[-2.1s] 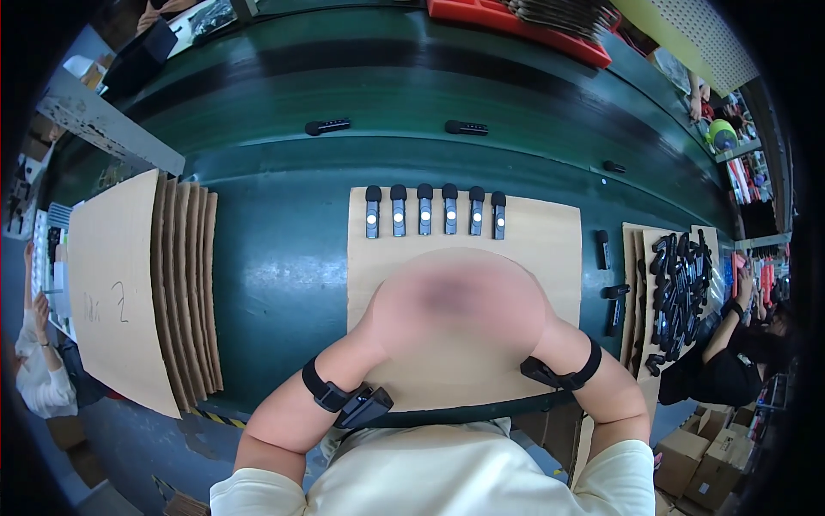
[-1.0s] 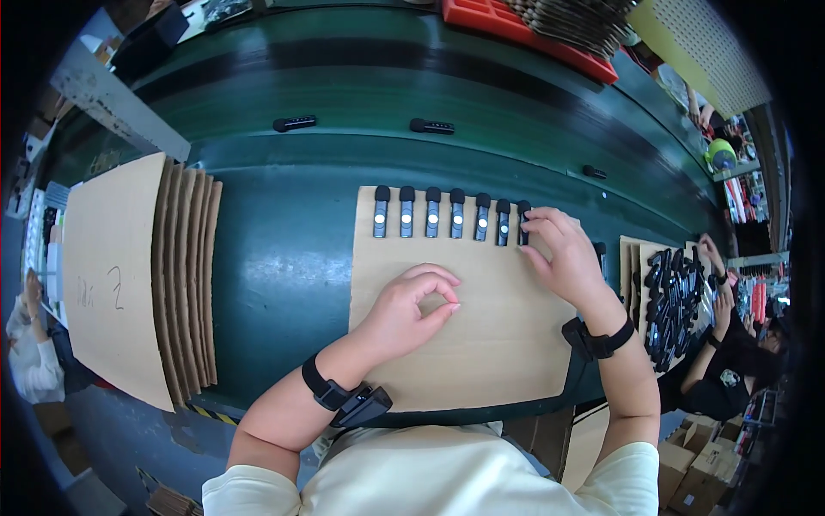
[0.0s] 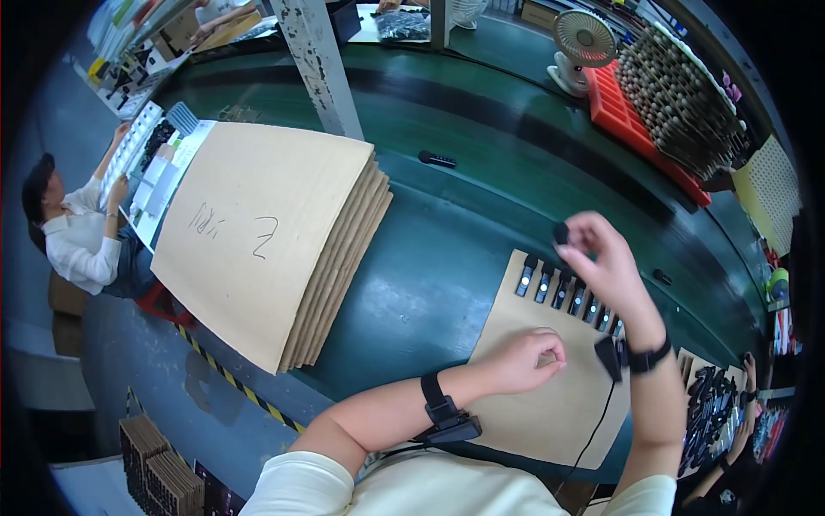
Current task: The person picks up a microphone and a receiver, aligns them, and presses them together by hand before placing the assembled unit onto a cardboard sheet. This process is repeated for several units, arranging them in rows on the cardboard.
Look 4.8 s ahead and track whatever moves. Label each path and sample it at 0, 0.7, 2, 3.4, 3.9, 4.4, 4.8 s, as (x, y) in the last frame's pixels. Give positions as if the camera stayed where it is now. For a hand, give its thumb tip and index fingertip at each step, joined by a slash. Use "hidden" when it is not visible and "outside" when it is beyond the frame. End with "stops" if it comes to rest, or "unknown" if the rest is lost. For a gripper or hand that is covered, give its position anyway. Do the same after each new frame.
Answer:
black clip-on microphone: (565, 236) (600, 343) (599, 365) (595, 377) (595, 378) (598, 374) (580, 383)
black clip-on microphone: (437, 160) (437, 160) (486, 319) (500, 371) (499, 372) (496, 370) (510, 388)
left hand: (557, 367)/(555, 362) (501, 204)/(501, 201) (539, 334)/(542, 320) (536, 376)/(548, 357) (536, 378)/(549, 359) (532, 373)/(550, 357) (542, 387)/(547, 373)
right hand: (567, 253)/(573, 237) (598, 347)/(595, 333) (581, 372)/(593, 357) (569, 388)/(587, 371) (569, 389)/(586, 373) (582, 386)/(597, 370) (560, 390)/(572, 373)

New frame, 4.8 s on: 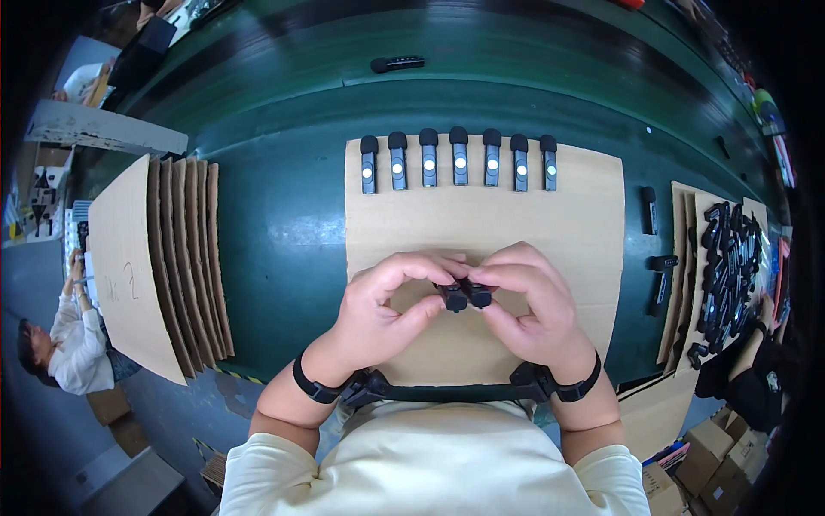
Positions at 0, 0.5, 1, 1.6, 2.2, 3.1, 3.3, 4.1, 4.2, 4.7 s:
black clip-on microphone: (478, 293) (489, 276) (574, 188) (570, 166) stops
black clip-on microphone: (452, 295) (447, 275) (455, 266) (463, 268) (522, 242) (594, 176) stops
black clip-on microphone: (397, 63) (397, 63) (397, 63) (397, 63) (397, 63) (397, 63) (397, 63) (397, 63) (397, 63) (216, 110)
left hand: (447, 302)/(442, 282) (444, 288)/(452, 262) (453, 278)/(461, 257) (454, 281)/(464, 260) (459, 303)/(467, 252) unknown
right hand: (482, 296)/(477, 272) (502, 285)/(500, 261) (587, 218)/(589, 198) (565, 215)/(565, 184) (534, 257)/(528, 232) (602, 208)/(603, 191) (600, 204)/(602, 186) (585, 214)/(581, 163) (566, 247)/(562, 196) (543, 313)/(537, 279)

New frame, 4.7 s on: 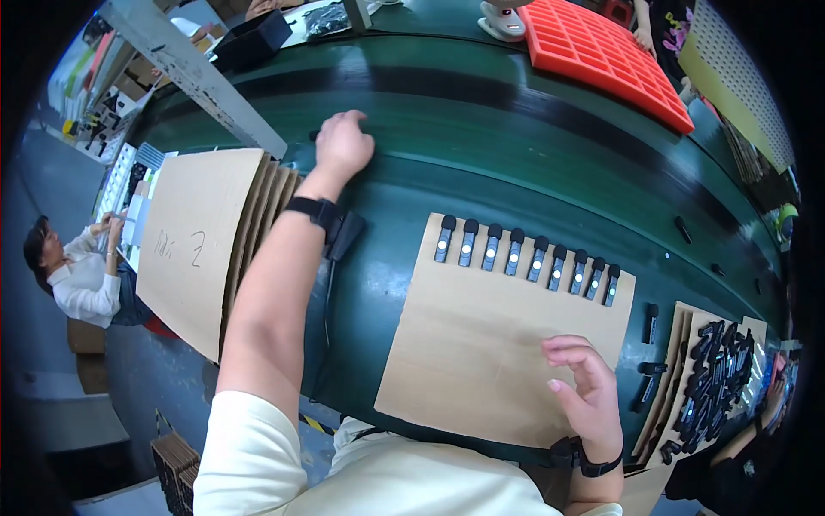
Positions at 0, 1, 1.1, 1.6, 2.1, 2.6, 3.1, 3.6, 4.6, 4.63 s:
black clip-on microphone: (322, 134) (518, 334) (526, 361) (526, 357) (523, 356) (521, 359) (520, 363) (524, 347) (591, 349) (600, 348)
left hand: (364, 132)/(361, 119) (491, 324)/(500, 307) (501, 357)/(513, 339) (489, 367)/(498, 340) (489, 368)/(500, 348) (488, 368)/(499, 350) (492, 372)/(499, 351) (484, 351)/(484, 327) (488, 374)/(502, 350) (489, 378)/(504, 354)
right hand: (549, 387)/(551, 359) (523, 359)/(535, 335) (520, 363)/(534, 340) (511, 369)/(524, 350) (503, 371)/(519, 351) (501, 371)/(518, 353) (504, 378)/(518, 360) (504, 375)/(511, 365) (568, 344)/(578, 322) (581, 342)/(590, 322)

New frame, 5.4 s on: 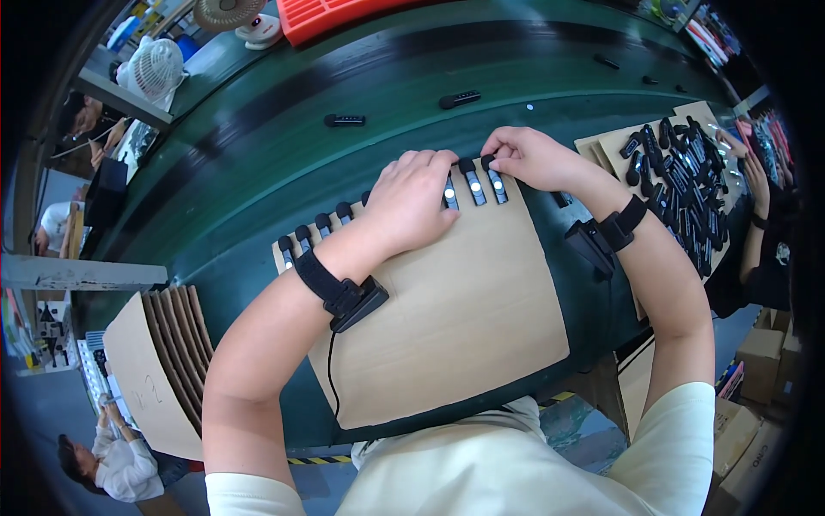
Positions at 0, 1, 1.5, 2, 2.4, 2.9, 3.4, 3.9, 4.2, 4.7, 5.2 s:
black clip-on microphone: (344, 120) (344, 120) (344, 120) (286, 150) (267, 153) (266, 276) (330, 341) (329, 341) (334, 343) (334, 346) (341, 346)
black clip-on microphone: (459, 99) (459, 99) (459, 99) (342, 130) (274, 288) (337, 321) (346, 333) (348, 326) (355, 326) (363, 327) (355, 330)
right hand: (494, 165)/(489, 158) (492, 161)/(487, 153) (445, 128)/(441, 114) (394, 126)/(391, 113) (379, 290)/(367, 263) (394, 319)/(388, 295) (399, 332)/(393, 312) stops

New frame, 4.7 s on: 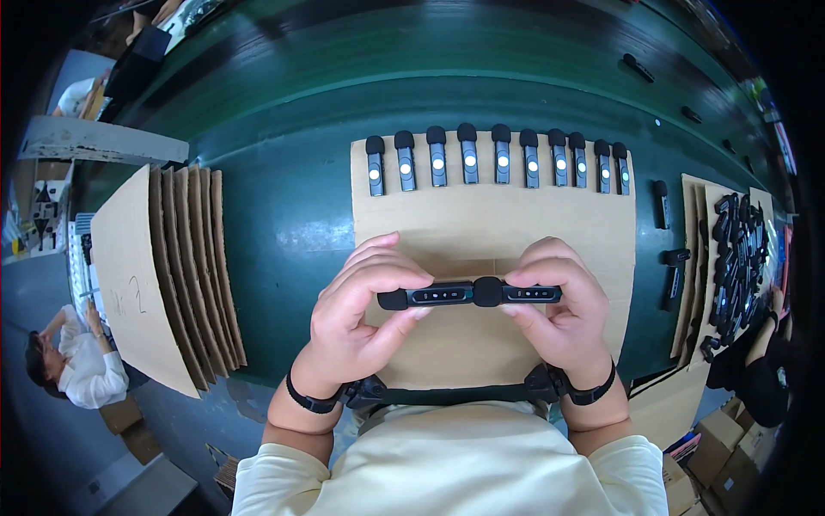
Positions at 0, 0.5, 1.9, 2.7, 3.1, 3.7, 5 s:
black clip-on microphone: (425, 297) (432, 297) (424, 273) (390, 229) (384, 227) (380, 226) (373, 223)
black clip-on microphone: (517, 293) (518, 296) (458, 285) (420, 235) (412, 223) stops
black clip-on microphone: (638, 67) (638, 67) (638, 67) (638, 67) (638, 67) (512, 29) (433, 323)
left hand: (425, 307)/(421, 279) (432, 307)/(435, 282) (418, 287)/(422, 263) (387, 263)/(392, 252) (386, 264)/(386, 247) (382, 261)/(372, 250) (438, 322)/(436, 291)
right hand: (500, 305)/(510, 278) (512, 309)/(523, 280) (466, 298)/(466, 271) (437, 268)/(423, 250) (441, 255)/(426, 232) (528, 40)/(531, 24) (462, 321)/(462, 289)

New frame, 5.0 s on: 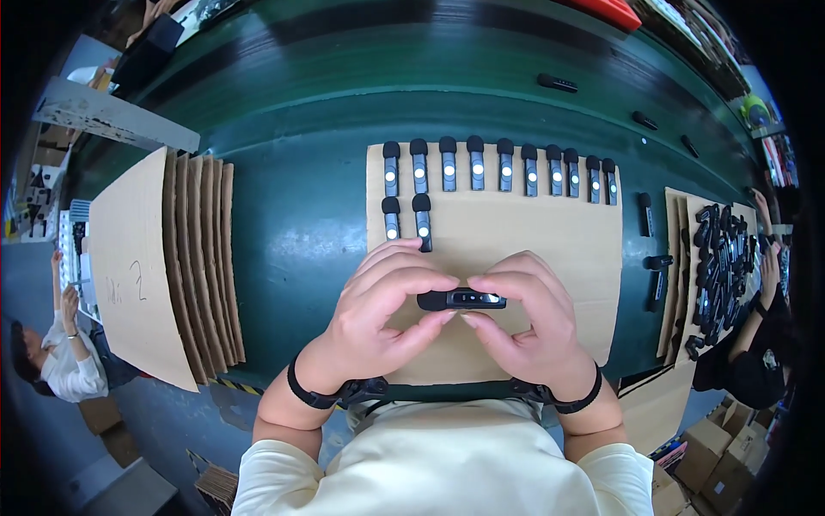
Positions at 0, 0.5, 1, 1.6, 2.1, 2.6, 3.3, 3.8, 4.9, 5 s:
black clip-on microphone: (462, 299) (450, 299) (458, 292) (457, 239) (451, 223) stops
black clip-on microphone: (557, 83) (557, 83) (557, 83) (557, 83) (557, 83) (455, 66) (435, 249) (443, 294) (477, 231) (474, 237)
left hand: (449, 313)/(451, 282) (445, 313)/(446, 284) (447, 302)/(446, 284) (450, 316)/(440, 306) (449, 317)/(439, 308) (460, 317)/(436, 311) (436, 287)/(433, 241) (436, 305)/(442, 283) (451, 326)/(454, 306) (451, 328)/(453, 305)
right hand: (471, 312)/(476, 280) (462, 312)/(469, 287) (471, 308)/(468, 283) (477, 272)/(469, 256) (475, 253)/(466, 233) (473, 78)/(470, 56) (488, 265)/(475, 234) (475, 312)/(474, 276) (498, 270)/(489, 251) (495, 274)/(486, 255)

